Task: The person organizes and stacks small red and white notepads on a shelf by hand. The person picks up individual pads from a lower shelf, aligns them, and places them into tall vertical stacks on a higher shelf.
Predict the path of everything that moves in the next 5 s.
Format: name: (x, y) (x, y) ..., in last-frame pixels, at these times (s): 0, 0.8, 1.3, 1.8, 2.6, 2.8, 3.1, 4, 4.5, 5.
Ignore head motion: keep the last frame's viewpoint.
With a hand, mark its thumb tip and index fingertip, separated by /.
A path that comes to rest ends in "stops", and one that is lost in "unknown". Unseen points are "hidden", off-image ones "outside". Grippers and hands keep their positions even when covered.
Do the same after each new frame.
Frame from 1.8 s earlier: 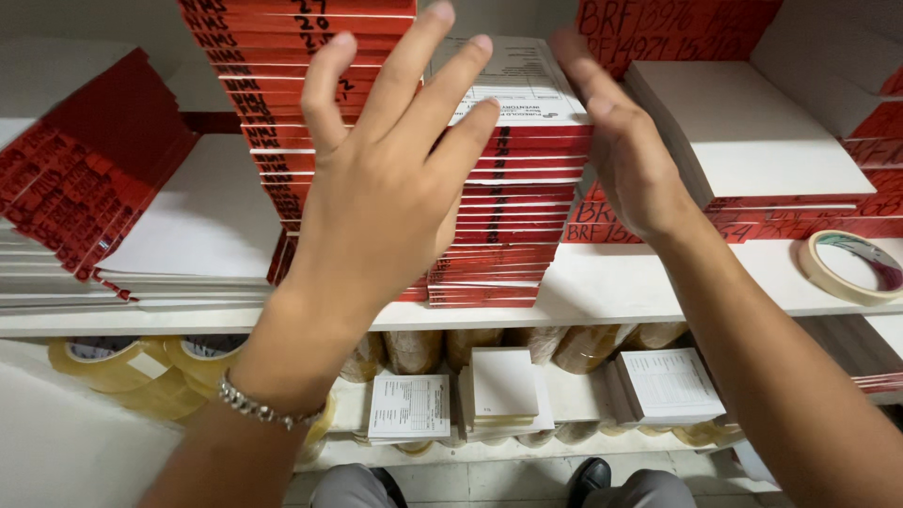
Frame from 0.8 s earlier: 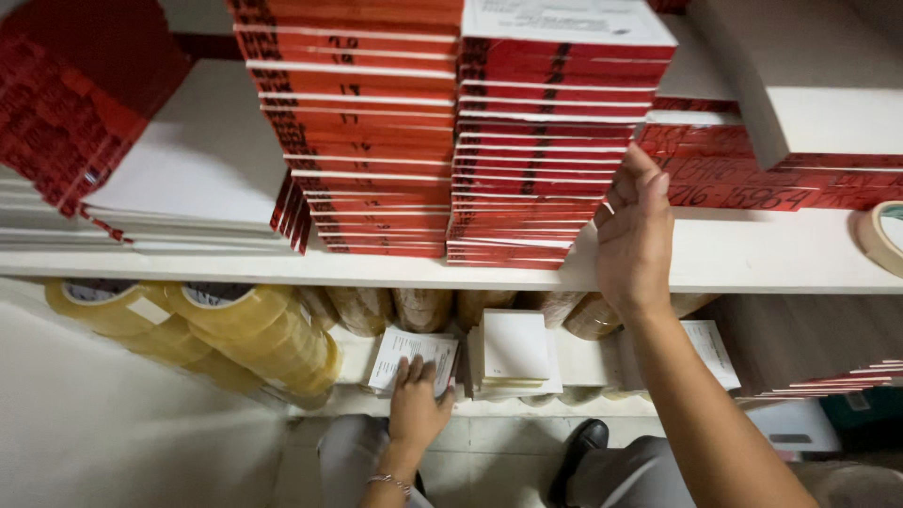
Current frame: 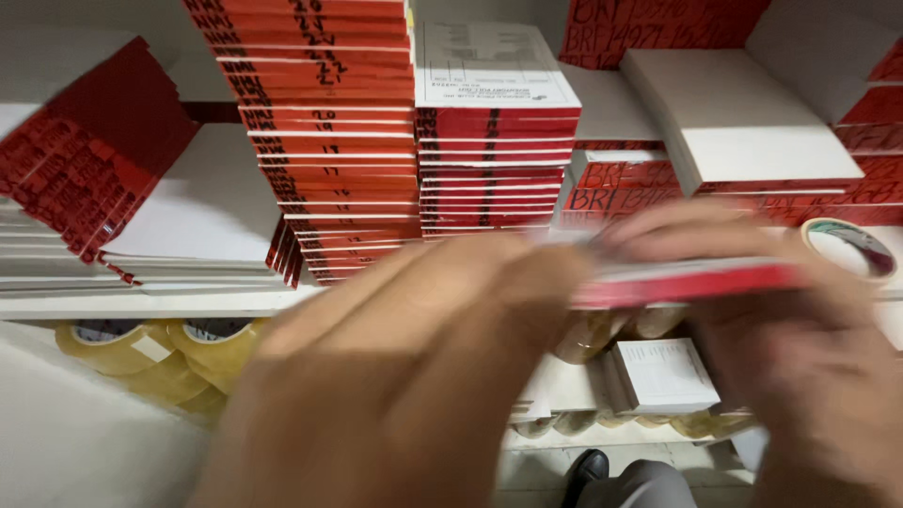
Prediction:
printed notepad with red spine: (677, 275) (489, 34) (486, 71) hidden hidden hidden (475, 80) hidden hidden hidden
white notepad with red spine and brown back: hidden (397, 401) (397, 401) (397, 401) (426, 407) (442, 421) (620, 325) (501, 39) (490, 52) hidden
left hand: (464, 340)/(508, 285) (432, 92)/(457, 104) (444, 114)/(468, 110) (415, 389)/(421, 381) (405, 426)/(416, 407) (411, 419)/(432, 397) (498, 467)/(525, 403) (443, 75)/(468, 78) (435, 85)/(460, 95) (386, 340)/(396, 340)
right hand: (749, 318)/(647, 274) (550, 99)/(531, 66) (559, 105)/(531, 88) (538, 379)/(523, 367) (462, 427)/(452, 372) (467, 425)/(461, 407) (607, 343)/(569, 326) (565, 95)/(534, 47) (550, 106)/(530, 62) (578, 204)/(595, 150)

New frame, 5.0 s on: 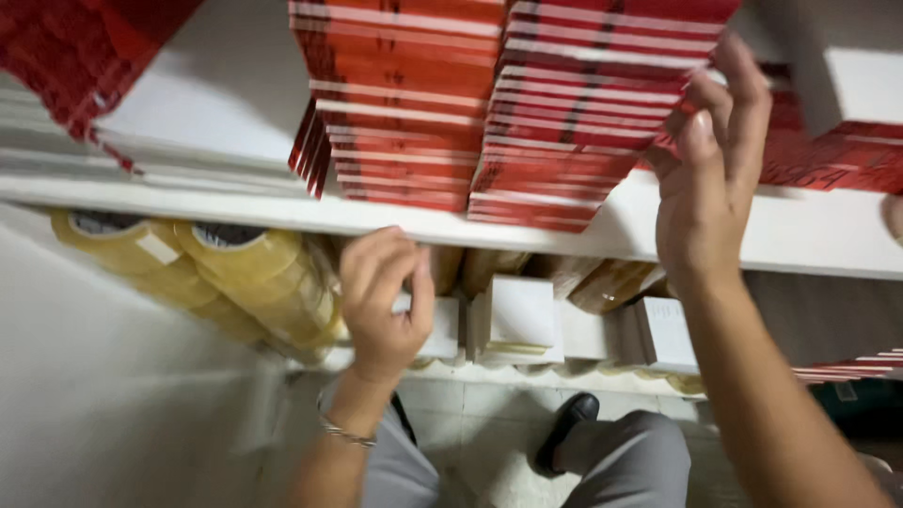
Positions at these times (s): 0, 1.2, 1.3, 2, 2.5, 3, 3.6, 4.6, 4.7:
white notepad with red spine and blue picture back: (435, 327) (459, 344) (509, 363) hidden outside outside outside outside outside
left hand: (422, 268)/(433, 268) (418, 344)/(452, 310) (452, 365)/(511, 320) unknown
right hand: (698, 126)/(726, 57) (497, 356)/(502, 298) (513, 361)/(510, 333) outside outside outside outside outside outside

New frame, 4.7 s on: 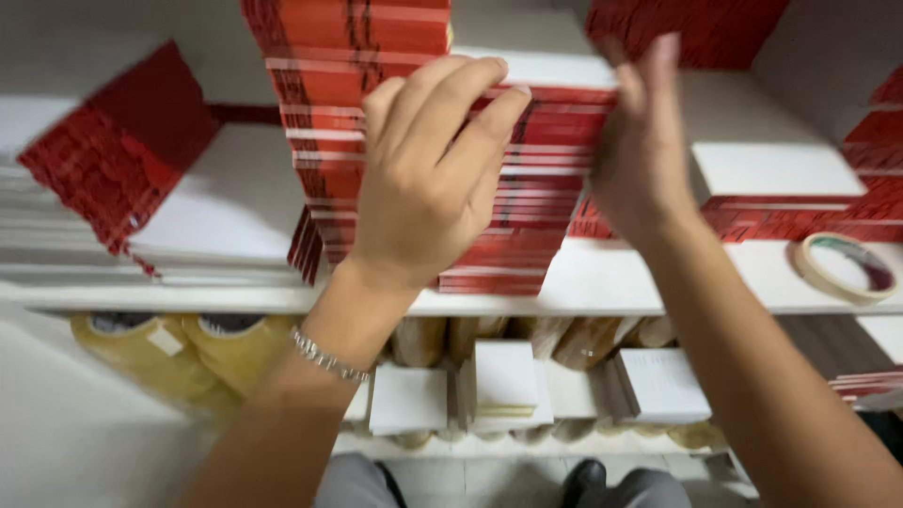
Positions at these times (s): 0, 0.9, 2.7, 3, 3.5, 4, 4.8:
white notepad with red spine: (409, 398) (409, 387) (687, 29) outside outside (558, 4) (555, 21)
left hand: (492, 127)/(518, 108) (452, 432)/(430, 395) (460, 46)/(530, 43) (526, 84)/(540, 31) (472, 51)/(501, 65) (468, 68)/(508, 71) (510, 72)/(528, 78)
right hand: (669, 48)/(592, 64) (492, 419)/(484, 421) (699, 63)/outside (622, 45)/outside (605, 64)/(568, 1) (620, 82)/(571, 36) (604, 73)/(569, 42)

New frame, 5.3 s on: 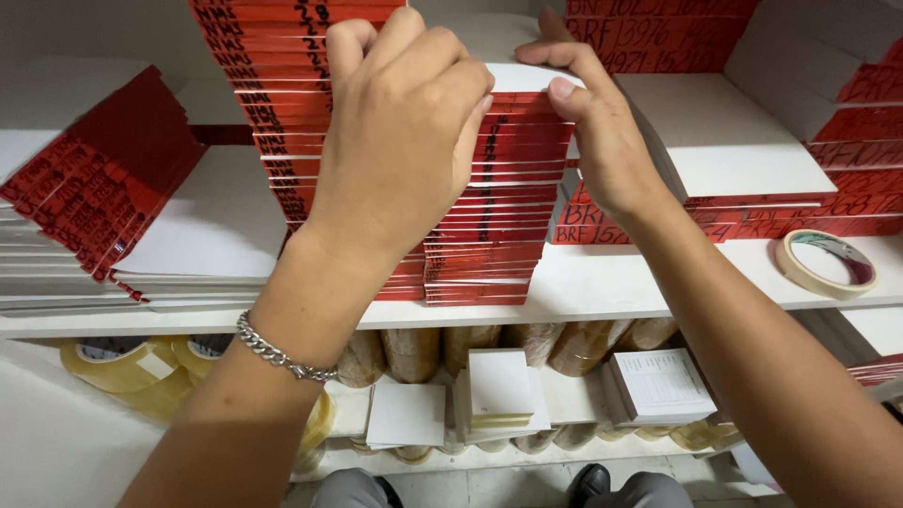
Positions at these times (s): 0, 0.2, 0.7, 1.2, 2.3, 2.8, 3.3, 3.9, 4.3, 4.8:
white notepad with red spine: (508, 59) (503, 52) (492, 50) (492, 50) (492, 50) (492, 50) (492, 50) hidden hidden hidden
white notepad with red spine and picture back: (406, 413) (406, 413) (406, 413) (404, 411) (495, 383) (571, 186) outside (492, 24) (490, 35) (490, 33)
left hand: (485, 98)/(471, 116) (486, 99)/(476, 112) (414, 323)/(415, 320) (450, 445)/(421, 405) (446, 384)/(457, 363) (512, 168)/(498, 71) (468, 124)/(458, 68) (424, 77)/(451, 75) (421, 73)/(451, 87) (434, 94)/(455, 81)
right hand: (559, 97)/(525, 72) (557, 93)/(521, 65) (590, 123)/(605, 53) (549, 351)/(537, 346) (534, 411)/(518, 388) unknown

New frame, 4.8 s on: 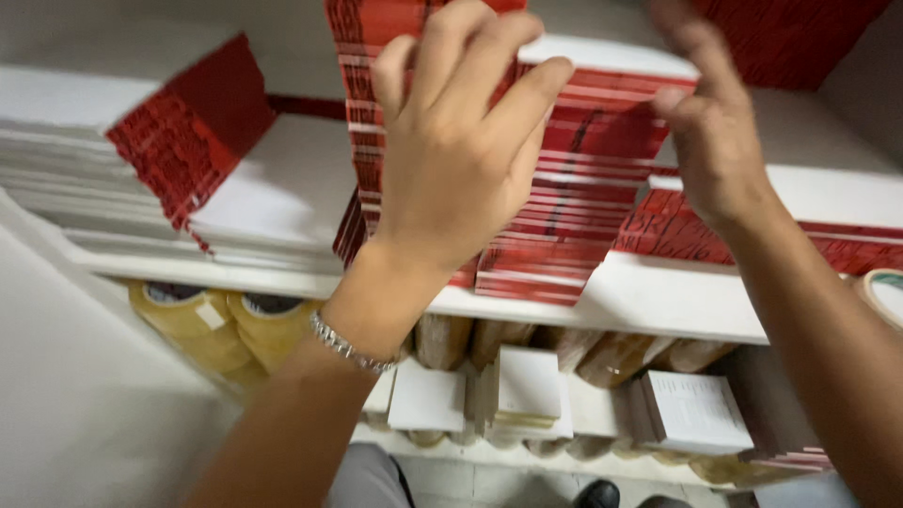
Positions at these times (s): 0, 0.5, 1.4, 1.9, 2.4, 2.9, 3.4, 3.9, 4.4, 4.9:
white notepad with red spine and picture back: (427, 398) (428, 397) (461, 395) (743, 374) (767, 82) (666, 74) (668, 50) (650, 34) (654, 27) (650, 26)
left hand: (530, 95)/(555, 84) (451, 405)/(451, 389) (434, 398)/(441, 382) (600, 364)/(646, 350) (576, 110)/(664, 56) (553, 122)/(601, 66) (596, 94)/(604, 55) (567, 87)/(604, 36) (567, 88)/(595, 62) (561, 85)/(582, 84)
right hand: (664, 112)/(657, 37) (567, 389)/(560, 379) (520, 423)/(523, 382) (719, 389)/(689, 345) (769, 117)/(766, 57) (676, 117)/(655, 44) (654, 107)/(660, 20) (644, 78)/(643, 15) (702, 37)/(640, 9) outside/(643, 3)

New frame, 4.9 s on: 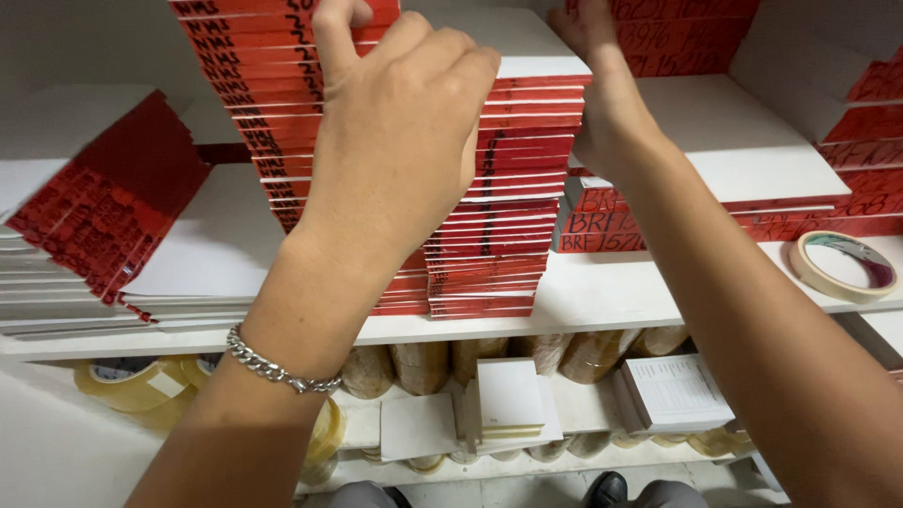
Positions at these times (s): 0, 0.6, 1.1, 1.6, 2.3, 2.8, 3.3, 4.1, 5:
white notepad with red spine: (419, 426) (419, 426) (419, 426) (419, 426) (416, 414) (422, 410) (507, 376) (700, 103) (494, 22)
left hand: (456, 106)/(475, 103) (499, 111)/(499, 83) (508, 120)/(501, 80) (463, 281)/(465, 259) (440, 468)/(434, 423) (397, 426)/(398, 412) (430, 391)/(449, 358) (480, 162)/(584, 73) (451, 72)/(449, 64)
right hand: outside/(532, 15) (551, 2)/(532, 63) (547, 15)/(526, 56) (627, 109)/(595, 100) (483, 440)/(477, 434) (485, 429)/(484, 401) (549, 397)/(544, 375) (843, 174)/(845, 101) (579, 66)/(539, 15)

